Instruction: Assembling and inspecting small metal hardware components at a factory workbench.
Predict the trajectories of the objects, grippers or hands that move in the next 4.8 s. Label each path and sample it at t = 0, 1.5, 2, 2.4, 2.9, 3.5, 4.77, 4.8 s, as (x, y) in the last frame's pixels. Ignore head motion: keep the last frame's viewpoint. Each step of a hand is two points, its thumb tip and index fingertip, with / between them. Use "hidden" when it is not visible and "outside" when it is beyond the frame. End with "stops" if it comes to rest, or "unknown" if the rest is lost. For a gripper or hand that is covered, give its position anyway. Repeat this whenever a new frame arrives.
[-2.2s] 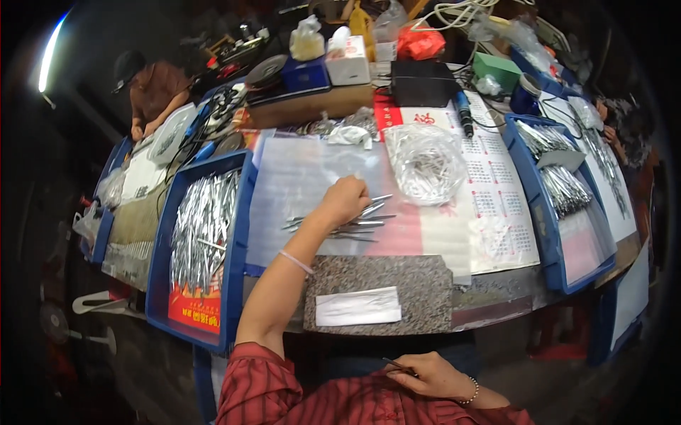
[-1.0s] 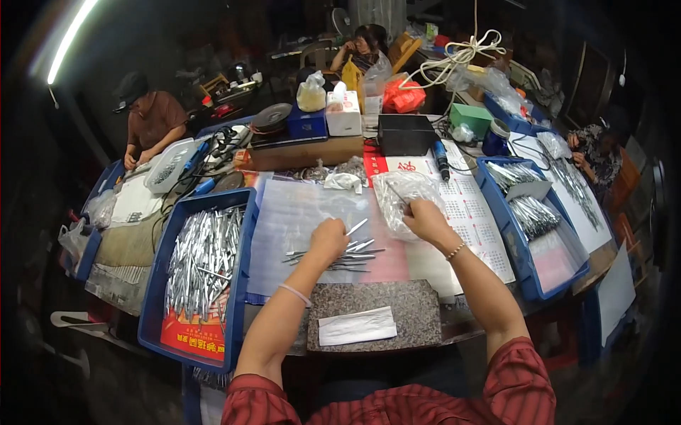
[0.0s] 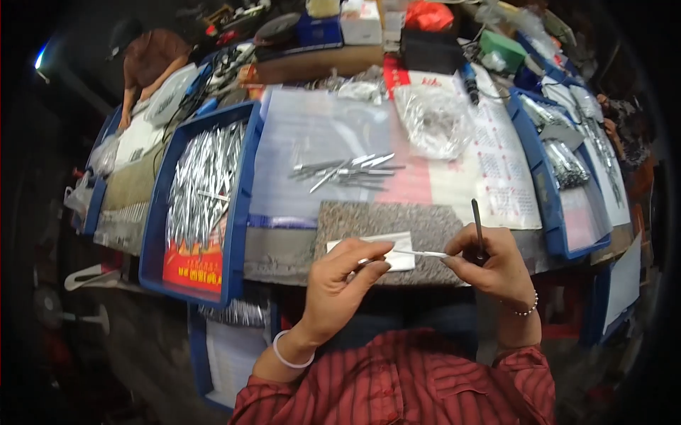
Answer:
small hammer with thin metal handle: (479, 234) (415, 338) (416, 352) (476, 286) (441, 283) (398, 280) (424, 258) (429, 254)
slim silver metal tweezer arm: (387, 252) (375, 307) (380, 312) (371, 273) (371, 269) (359, 266) stops
thin shiny metal strip: (429, 254) (379, 305) (385, 314) (380, 272) (381, 267) hidden (372, 269) (372, 267)
left hand: (381, 264)/(388, 248) (354, 286)/(380, 278) (367, 302)/(378, 297) (351, 279)/(353, 273) (354, 279)/(356, 267) (350, 279)/(352, 268) (334, 279)/(333, 272) (332, 278)/(332, 272)
right hand: (450, 261)/(454, 255) (398, 325)/(389, 306) (403, 331)/(394, 316) (440, 289)/(425, 261) (413, 280)/(412, 262) (366, 285)/(367, 269) (391, 259)/(397, 257) (400, 256)/(403, 255)

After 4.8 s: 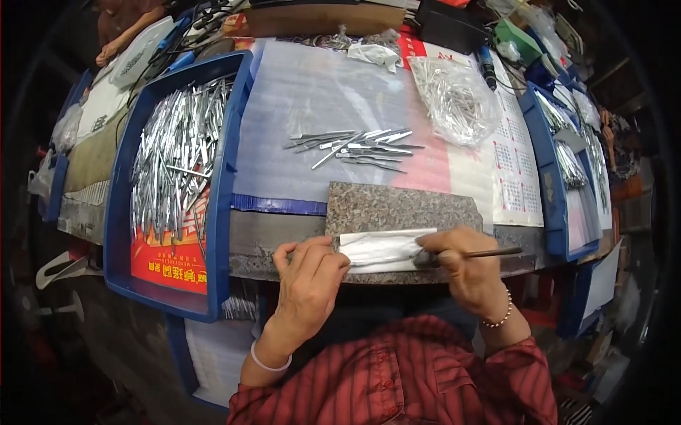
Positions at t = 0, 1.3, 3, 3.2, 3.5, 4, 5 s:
small hammer with thin metal handle: (468, 255) (425, 305) (542, 368) (543, 370) (546, 376) (477, 123) (490, 296)
slim silver metal tweezer arm: hidden hidden hidden (335, 271) (390, 315) (366, 322) (429, 298)
left hand: (342, 271)/(344, 266) (234, 318)/(232, 317) (326, 199)/(319, 190) (355, 274)/(345, 250) (368, 308)/(364, 280) (343, 307)/(342, 290) (419, 300)/(425, 289)
right hand: (439, 256)/(434, 252) (416, 294)/(402, 294) (587, 408)/(593, 397) unknown

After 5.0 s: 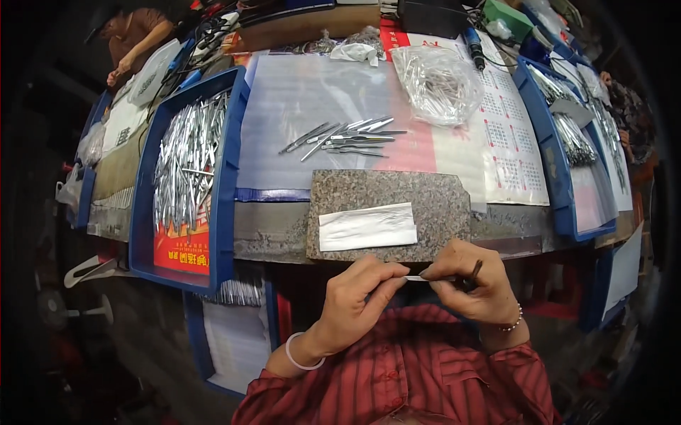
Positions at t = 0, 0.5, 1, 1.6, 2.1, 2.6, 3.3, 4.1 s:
small hammer with thin metal handle: (471, 276) (472, 298) (445, 321) (416, 340) (423, 339) (505, 305) (426, 262) (398, 252)
slim silver metal tweezer arm: (408, 278) (401, 318) (394, 312) (382, 302) (383, 291) (377, 243) (365, 246) (350, 247)
thin shiny metal strip: (420, 278) (426, 282) (397, 298) (382, 299) (388, 293) (388, 241) (371, 246) (356, 246)
left hand: (398, 281)/(402, 269) (381, 288)/(380, 267) (366, 279)/(376, 267) (366, 277)/(373, 269) (375, 294)/(377, 281) (356, 253)/(357, 243) (347, 258)/(348, 246) (335, 254)/(336, 243)
right hand: (434, 286)/(429, 274) (428, 306)/(424, 281) (410, 312)/(407, 297) (394, 316)/(387, 299) (408, 305)/(402, 292) (455, 285)/(455, 275) (372, 267)/(380, 247) (357, 254)/(363, 240)

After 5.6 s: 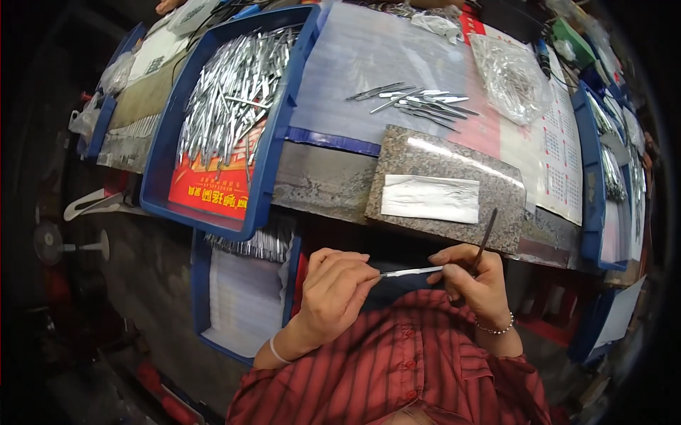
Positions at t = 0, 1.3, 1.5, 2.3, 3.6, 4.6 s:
small hammer with thin metal handle: (480, 250) (413, 285) (412, 289) (459, 287) (526, 71) (478, 294)
slim silver metal tweezer arm: hidden hidden hidden (385, 90) (413, 268) (435, 255)
left hand: (372, 277)/(372, 273) (266, 249)/(262, 248) (273, 257)/(271, 249) (368, 107)/(361, 106) (406, 258)/(411, 253) (424, 235)/(437, 232)
right hand: (446, 265)/(435, 260) (394, 296)/(392, 282) (396, 300)/(391, 286) (446, 290)/(441, 275) (526, 94)/(526, 95) (458, 280)/(456, 264)

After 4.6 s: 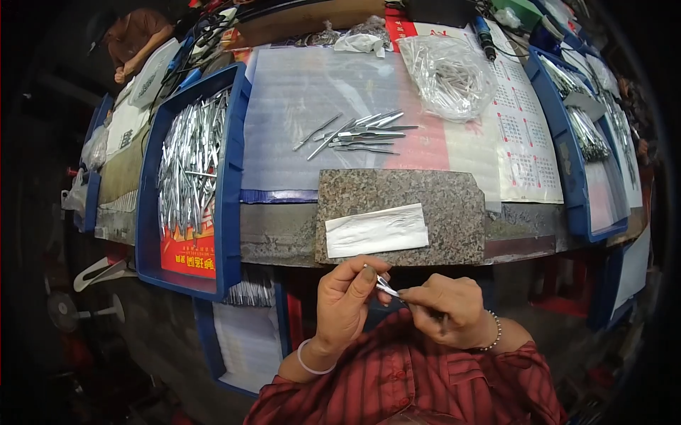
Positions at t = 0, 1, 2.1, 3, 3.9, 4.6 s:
small hammer with thin metal handle: (436, 316) (433, 330) (408, 265) (426, 250) (428, 264) (402, 286)
slim silver metal tweezer arm: (384, 287) (388, 277) (368, 246) (359, 244) (366, 297) (356, 306)
thin shiny metal strip: (392, 292) (397, 280) hidden (368, 242) (382, 293) (368, 303)
left hand: (367, 272)/(383, 264) (372, 276)/(373, 267) (356, 257)/(356, 245) (342, 254)/(342, 245) (341, 303)/(338, 300) (339, 309)/(339, 303)
right hand: (416, 304)/(405, 293) (422, 293)/(413, 276) (380, 270)/(385, 253) (381, 253)/(379, 234) (407, 288)/(402, 283) (386, 299)/(380, 294)

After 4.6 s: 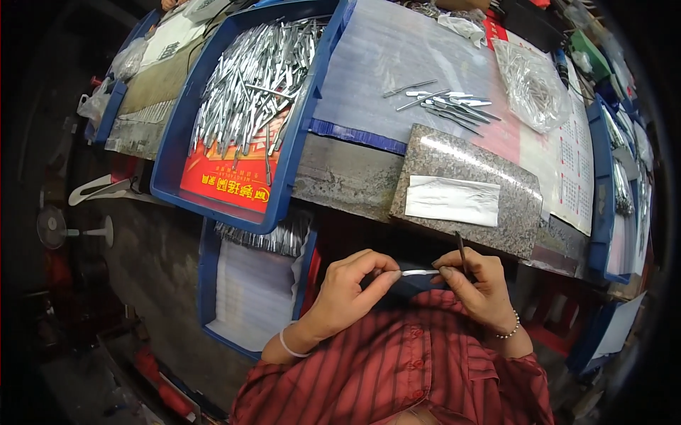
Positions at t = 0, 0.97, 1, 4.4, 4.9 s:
small hammer with thin metal handle: (464, 262) (498, 240) (498, 240) (622, 267) (564, 245)
slim silver metal tweezer arm: (413, 273) (439, 210) (439, 211) hidden hidden
thin shiny metal strip: (426, 272) (443, 210) (443, 212) hidden hidden
left hand: (393, 273)/(393, 267) (426, 227)/(433, 212) (424, 227)/(431, 211) (217, 15)/(237, 4) (409, 63)/(403, 64)
right hand: (446, 271)/(440, 265) (455, 235)/(459, 205) (453, 232)/(457, 204) unknown

